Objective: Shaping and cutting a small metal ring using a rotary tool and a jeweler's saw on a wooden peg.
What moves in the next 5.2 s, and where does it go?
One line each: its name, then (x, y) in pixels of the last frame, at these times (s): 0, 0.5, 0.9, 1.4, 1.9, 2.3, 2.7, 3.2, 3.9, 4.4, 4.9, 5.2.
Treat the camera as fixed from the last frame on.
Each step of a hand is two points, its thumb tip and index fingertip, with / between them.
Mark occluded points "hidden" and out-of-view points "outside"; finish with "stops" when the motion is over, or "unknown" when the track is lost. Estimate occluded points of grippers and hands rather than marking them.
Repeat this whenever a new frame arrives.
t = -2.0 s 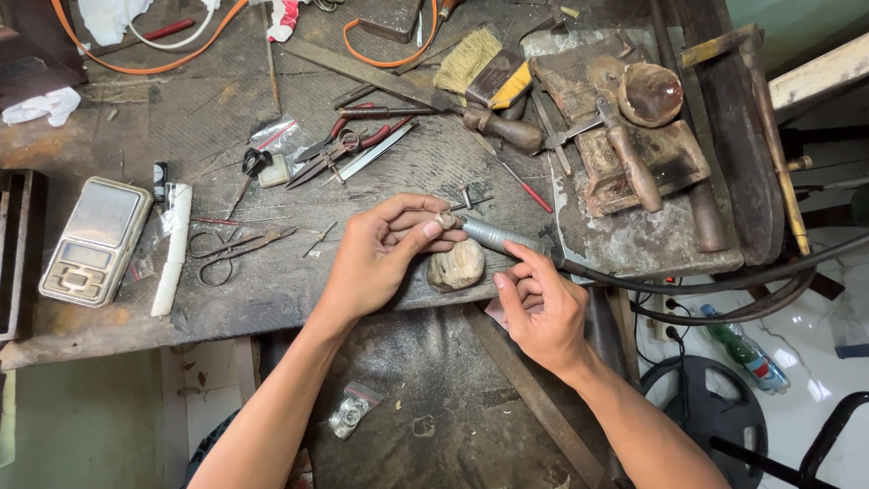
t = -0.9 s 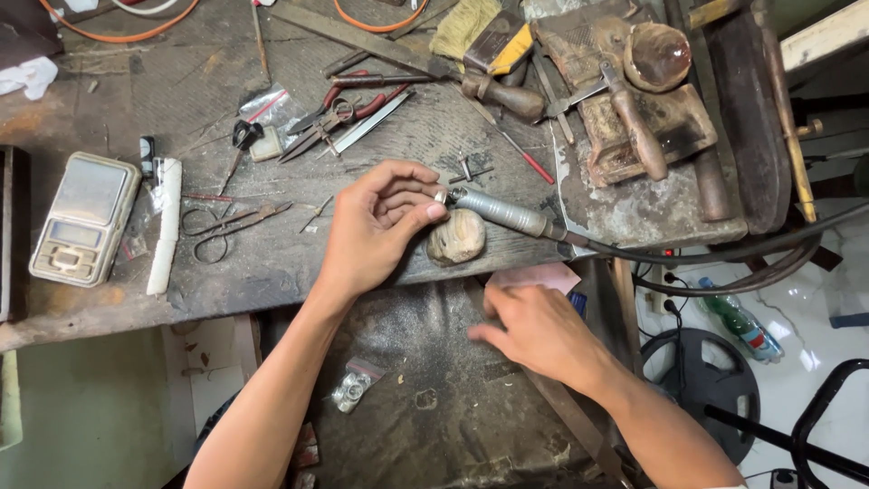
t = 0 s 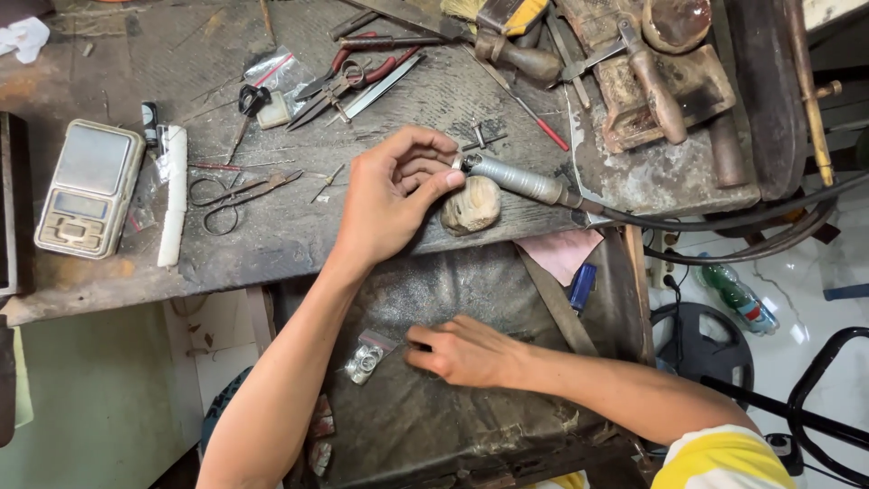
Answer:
tiny curved metal piece: hidden hidden hidden hidden (467, 270) (493, 246) (512, 232) (519, 217) stops
left hand: (462, 173)/(452, 146) (460, 175)/(452, 143) (465, 186)/(452, 142) stops
right hand: (417, 353)/(418, 357) (479, 272)/(476, 272) (483, 276)/(486, 275) (457, 278)/(452, 274) (471, 275)/(473, 271) (495, 250)/(500, 245) (516, 225)/(526, 223) (524, 342)/(516, 331) (515, 356)/(503, 338) (498, 374)/(497, 381) (464, 335)/(446, 337) (424, 335)/(427, 337)

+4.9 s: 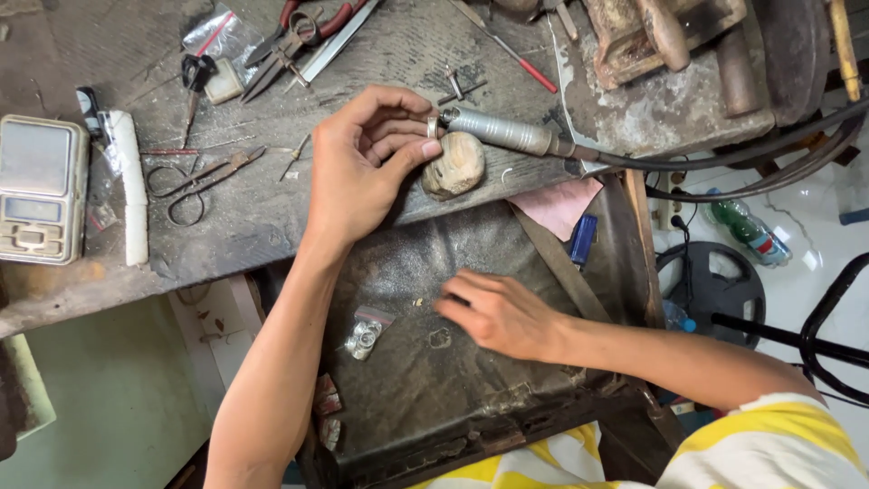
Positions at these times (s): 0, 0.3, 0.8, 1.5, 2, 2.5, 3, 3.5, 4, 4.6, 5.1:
tiny curved metal piece: (505, 174) (505, 174) (505, 174) (505, 175) (508, 173) (506, 170) (446, 129) (452, 135) stops
left hand: (440, 146)/(423, 110) (440, 145)/(425, 110) (442, 144)/(427, 110) (438, 143)/(428, 108) (439, 142)/(428, 108) (444, 138)/(436, 110) (445, 145)/(443, 112) (444, 145)/(443, 124) stops
right hand: (462, 301)/(443, 305) (421, 305)/(425, 307) (427, 300)/(427, 308) (504, 173)/(528, 182) (510, 174)/(542, 185) (510, 169)/(537, 181) (451, 130)/(487, 135) (458, 136)/(501, 128) (468, 137)/(512, 129) stops

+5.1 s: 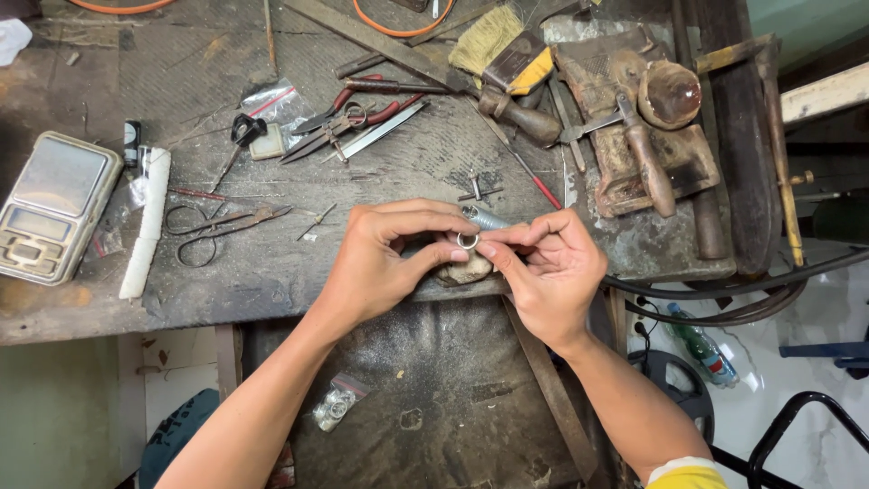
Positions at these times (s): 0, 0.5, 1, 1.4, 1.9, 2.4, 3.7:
small silver ring: (467, 239) (467, 242) (470, 239) (464, 223) (479, 294) (472, 342) hidden
tiny curved metal piece: (477, 239) (478, 240) (499, 245) (515, 273) stops
left hand: (472, 251)/(475, 227) (472, 252)/(474, 230) (473, 250)/(477, 226) (465, 233)/(474, 209) (486, 309)/(488, 290) (475, 346)/(476, 337) (475, 363)/(469, 371)
right hand: (486, 240)/(528, 246) (485, 242)/(527, 249) (498, 245)/(527, 270) (530, 270)/(535, 282) (532, 335)/(556, 305) (523, 433)/(508, 328) outside/(460, 394)

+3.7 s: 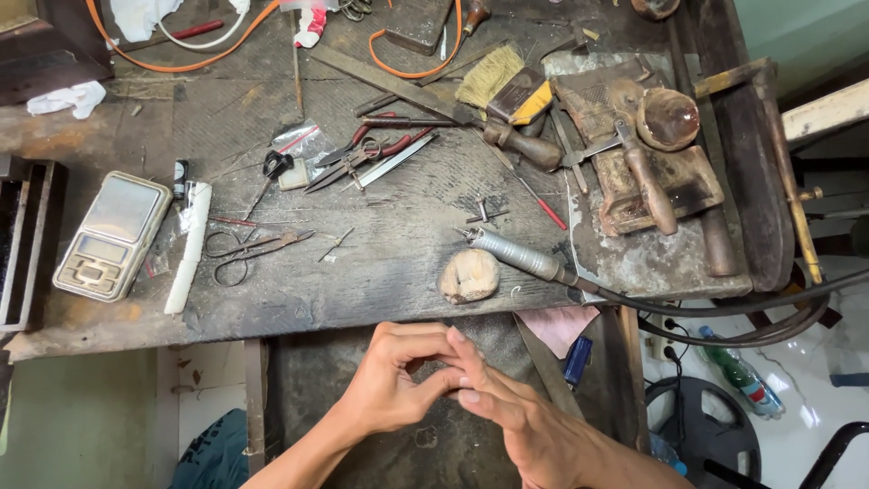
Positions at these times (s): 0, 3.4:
left hand: (477, 370)/(471, 377) (434, 316)/(433, 298)
right hand: outside/(461, 397) (556, 411)/(627, 373)

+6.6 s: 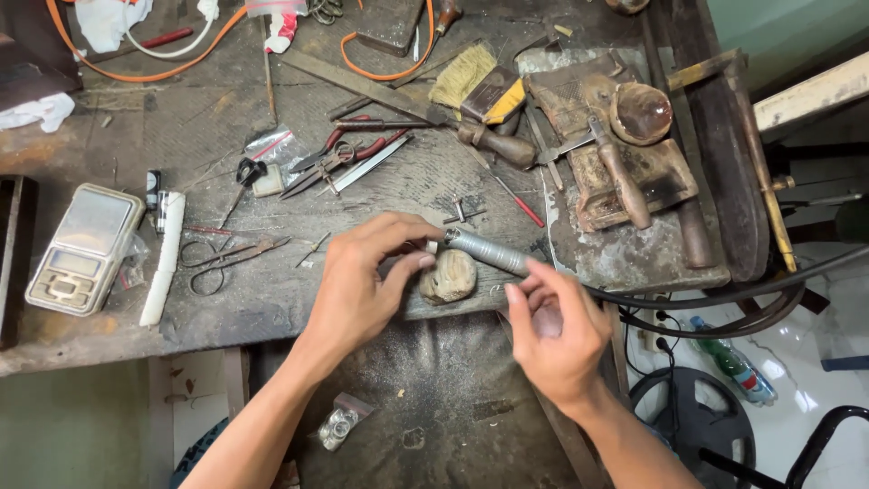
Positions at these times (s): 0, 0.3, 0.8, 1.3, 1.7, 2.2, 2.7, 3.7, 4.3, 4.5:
small silver ring: (432, 247) (419, 243) (408, 248) (408, 248) (408, 248) (408, 248) (426, 243) (463, 255) stops
silver rotary tool handpiece with flexible shaft: (493, 254) (496, 255) (572, 337) (617, 357) (546, 316) (497, 286) (555, 267) (545, 270) stops
white wax candle stick: (166, 258) (166, 258) (166, 258) (158, 254) (323, 310) (389, 311) (298, 218) stops
left hand: (430, 253)/(441, 237) (417, 254)/(420, 228) (287, 228)/(286, 206) (178, 262)/(149, 256) (317, 316)/(325, 292) (380, 315)/(392, 298) (428, 244)/(439, 230) (456, 253)/(445, 257) stops
right hand: (511, 290)/(521, 272) (510, 275)/(510, 253) (575, 335)/(614, 320) (621, 365)/(619, 331) (534, 323)/(567, 297) (485, 294)/(520, 272) (544, 269)/(577, 253) (527, 273)/(572, 266) stops

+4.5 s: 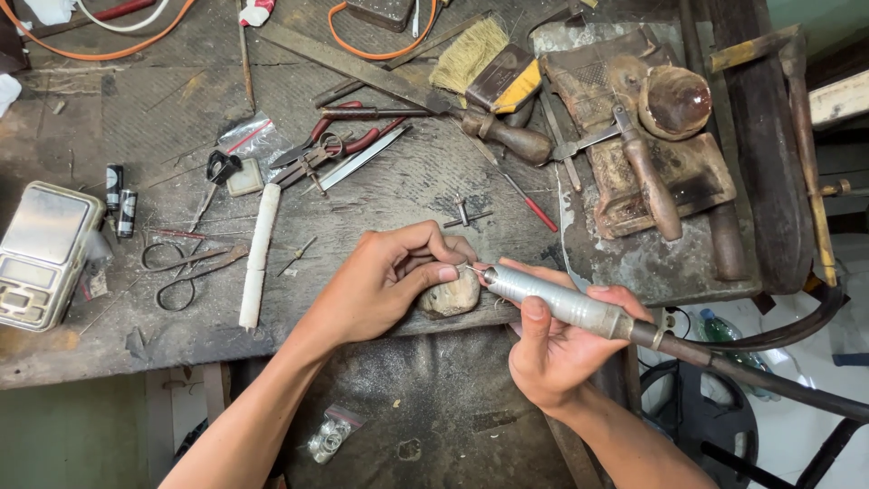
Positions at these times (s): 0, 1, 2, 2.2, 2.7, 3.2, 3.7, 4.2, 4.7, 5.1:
right hand: (533, 299)/(590, 294) (517, 297)/(557, 281) (525, 297)/(556, 284) (521, 297)/(551, 282) (503, 298)/(537, 278) (508, 288)/(530, 270) (519, 294)/(542, 276) (505, 296)/(532, 276) (497, 293)/(526, 275) (496, 292)/(524, 274)

